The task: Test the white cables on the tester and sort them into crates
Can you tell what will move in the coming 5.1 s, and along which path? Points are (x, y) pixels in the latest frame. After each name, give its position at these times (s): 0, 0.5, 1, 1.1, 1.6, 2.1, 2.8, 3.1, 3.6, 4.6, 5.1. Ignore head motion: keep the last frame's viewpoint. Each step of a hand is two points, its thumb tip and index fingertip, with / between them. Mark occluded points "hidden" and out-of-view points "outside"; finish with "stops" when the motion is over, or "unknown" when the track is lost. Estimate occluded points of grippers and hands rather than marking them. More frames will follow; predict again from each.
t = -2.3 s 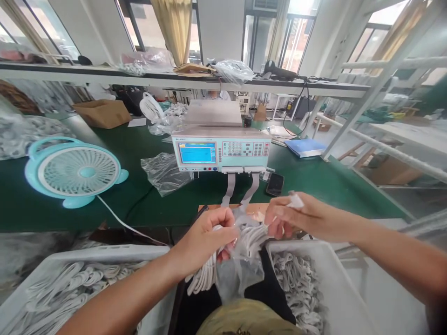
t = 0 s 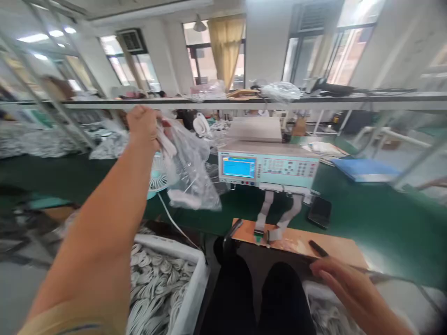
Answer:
clear plastic bag: (190, 169) (205, 192) stops
coiled white cable: (166, 142) (208, 202) (251, 262) (257, 268) (261, 282) (261, 280) (270, 268) (269, 265) (268, 263) hidden hidden
left hand: (161, 116)/(157, 114) (197, 215)/(192, 214) (241, 239)/(245, 238) (247, 253)/(246, 244) (264, 301)/(269, 298) (259, 263)/(257, 269) (265, 258)/(264, 263) (263, 255)/(262, 260) (260, 250)/(261, 260) (245, 256)/(247, 256) (157, 328)/(162, 313)
right hand: (322, 278)/(314, 271) (275, 298)/(275, 307) (258, 274)/(253, 262) (265, 273)/(258, 268) (271, 280)/(262, 284) (271, 284)/(261, 277) (272, 254)/(272, 262) (270, 250)/(269, 255) (269, 246)/(269, 251) unknown

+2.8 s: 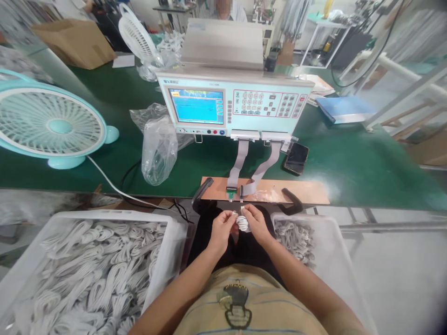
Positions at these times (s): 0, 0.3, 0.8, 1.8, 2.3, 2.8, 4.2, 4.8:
coiled white cable: hidden hidden hidden hidden hidden (143, 263) (238, 243) (237, 223)
left hand: (237, 214)/(236, 218) (235, 212)/(235, 215) (232, 208)/(233, 216) (214, 218)/(217, 217) (135, 285)/(139, 272) (154, 235)/(156, 229) (243, 242)/(242, 233) (234, 214)/(233, 218)
right hand: (244, 209)/(244, 216) (243, 206)/(242, 210) (241, 203)/(241, 207) unknown

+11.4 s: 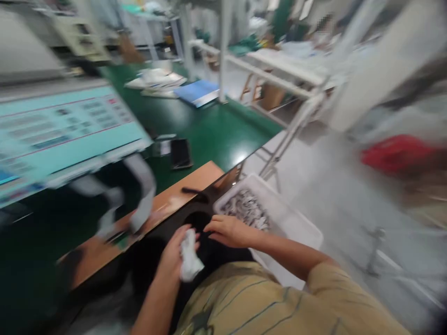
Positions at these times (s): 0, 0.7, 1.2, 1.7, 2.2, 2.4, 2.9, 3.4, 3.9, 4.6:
coiled white cable: (189, 257) (183, 305) (171, 308) (145, 271) (141, 264) (141, 262) (141, 261) (139, 261) (146, 257) (146, 261)
left hand: (193, 223)/(196, 221) (183, 289)/(187, 275) (168, 299)/(166, 302) (131, 268)/(136, 264) (127, 274)/(133, 261) (122, 267)/(132, 265) (120, 261)/(130, 271) (118, 259)/(132, 263) (81, 302)/(92, 299) outside
right hand: (210, 236)/(205, 231) (186, 289)/(184, 296) (171, 299)/(172, 300) (140, 250)/(148, 254) (133, 248)/(141, 250) (129, 247)/(139, 248) (131, 247)/(138, 249) (131, 248)/(136, 250) (133, 248)/(140, 245) (131, 249)/(138, 244)

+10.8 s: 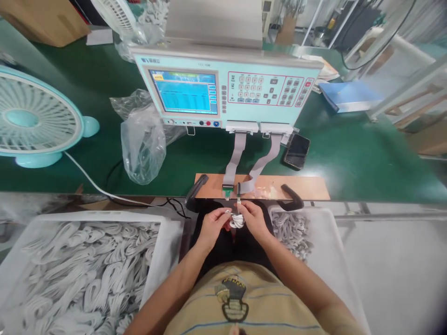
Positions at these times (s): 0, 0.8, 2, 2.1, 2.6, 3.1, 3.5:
coiled white cable: (237, 221) (238, 218) hidden hidden (236, 219) (236, 220) (279, 246)
coiled white cable: hidden hidden hidden hidden (37, 285) (218, 232) (237, 246)
left hand: (230, 214)/(232, 211) (228, 205)/(230, 214) (93, 258)/(97, 254) outside (95, 265)/(69, 253) (229, 201)/(229, 208) (234, 219)/(238, 222)

